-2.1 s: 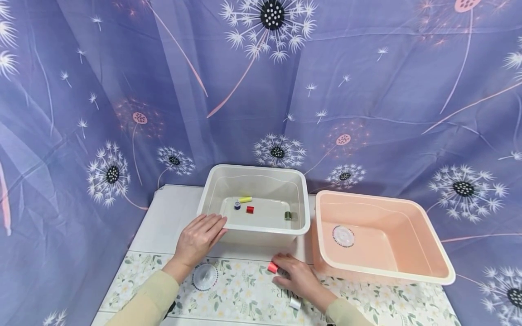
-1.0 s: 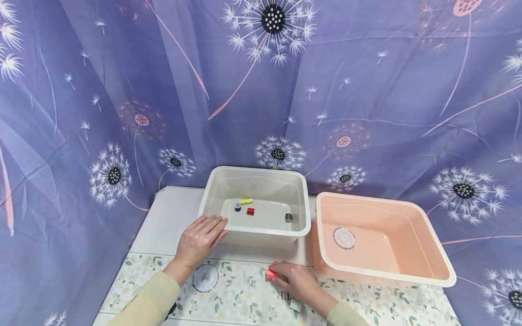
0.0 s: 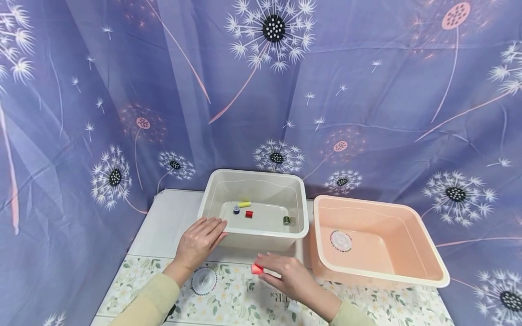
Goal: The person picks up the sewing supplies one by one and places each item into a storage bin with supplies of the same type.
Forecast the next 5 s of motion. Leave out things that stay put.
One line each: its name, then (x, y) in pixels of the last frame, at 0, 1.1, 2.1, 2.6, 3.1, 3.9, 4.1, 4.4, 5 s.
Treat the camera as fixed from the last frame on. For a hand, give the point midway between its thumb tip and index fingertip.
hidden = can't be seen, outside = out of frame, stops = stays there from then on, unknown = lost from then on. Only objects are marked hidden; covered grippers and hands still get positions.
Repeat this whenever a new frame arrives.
bright pink thread spool: (257, 269) (266, 217) (270, 189) (264, 183) (259, 184) (257, 188) (256, 188) (254, 190) (248, 193)
right hand: (259, 270) (269, 219) (273, 190) (267, 185) (260, 187) (259, 191) (258, 192) (257, 193) (253, 196)

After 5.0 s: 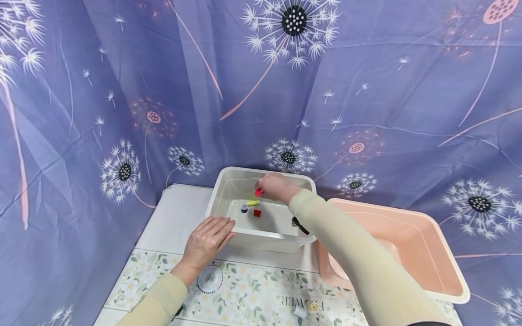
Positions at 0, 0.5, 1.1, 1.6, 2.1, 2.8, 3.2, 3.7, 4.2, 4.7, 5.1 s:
bright pink thread spool: (259, 193) (265, 205) stops
right hand: (263, 196) (263, 194) (266, 196) (275, 200) (288, 212) (296, 239) (293, 256) (290, 280) (289, 295) (291, 300) (293, 300)

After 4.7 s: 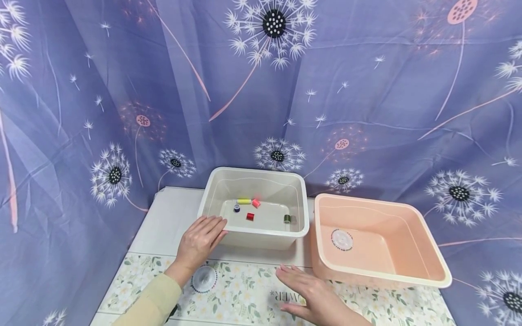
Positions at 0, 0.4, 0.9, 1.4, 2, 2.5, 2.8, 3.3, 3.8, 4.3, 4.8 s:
white thread spool: (294, 306) (294, 306) (294, 306) (294, 306) (294, 306) (294, 306) (294, 306) (294, 306) (294, 304) (292, 300) (285, 294)
right hand: (281, 292) (284, 292) (286, 291) (289, 290) (291, 289) (291, 294) (291, 298) (295, 304) (294, 304) (293, 301) (286, 294)

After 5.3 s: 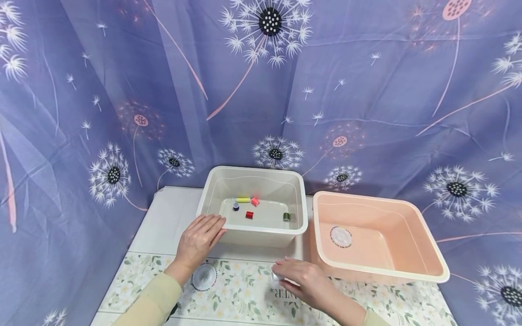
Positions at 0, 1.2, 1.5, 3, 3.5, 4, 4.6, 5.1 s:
white thread spool: (277, 276) (276, 214) (274, 204) (261, 187) (259, 188) (257, 189) (255, 198) (273, 205)
right hand: (278, 276) (278, 216) (275, 206) (263, 188) stops

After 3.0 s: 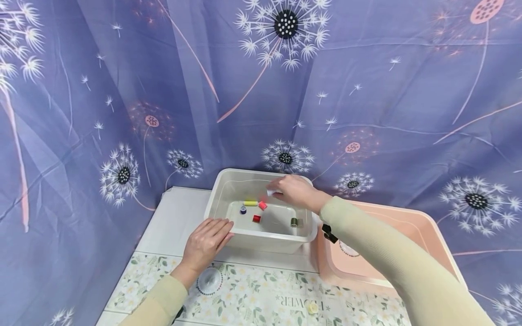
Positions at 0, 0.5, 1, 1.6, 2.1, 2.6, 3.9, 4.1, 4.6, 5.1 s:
white thread spool: (271, 192) (269, 193) (267, 195) (265, 204) (283, 211) stops
right hand: (272, 193) (272, 195) (270, 197) (267, 196) (271, 195) (275, 198) (297, 227) (298, 233) (298, 248) (297, 262)

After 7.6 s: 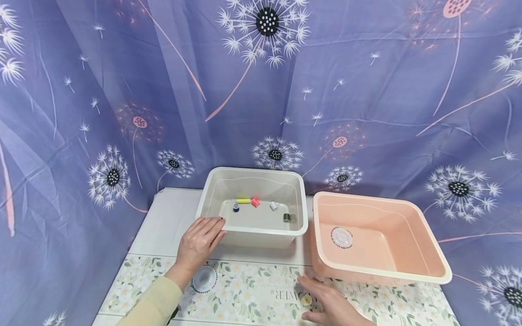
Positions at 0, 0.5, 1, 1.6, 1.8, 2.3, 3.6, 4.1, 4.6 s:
pale yellow thread spool: (306, 300) (306, 300) (306, 300) (306, 299) (305, 299) (299, 299) (279, 275) (275, 253) (277, 231)
right hand: (302, 297) (303, 297) (303, 297) (302, 298) (301, 298) (296, 298) (277, 274) (276, 252) (277, 231)

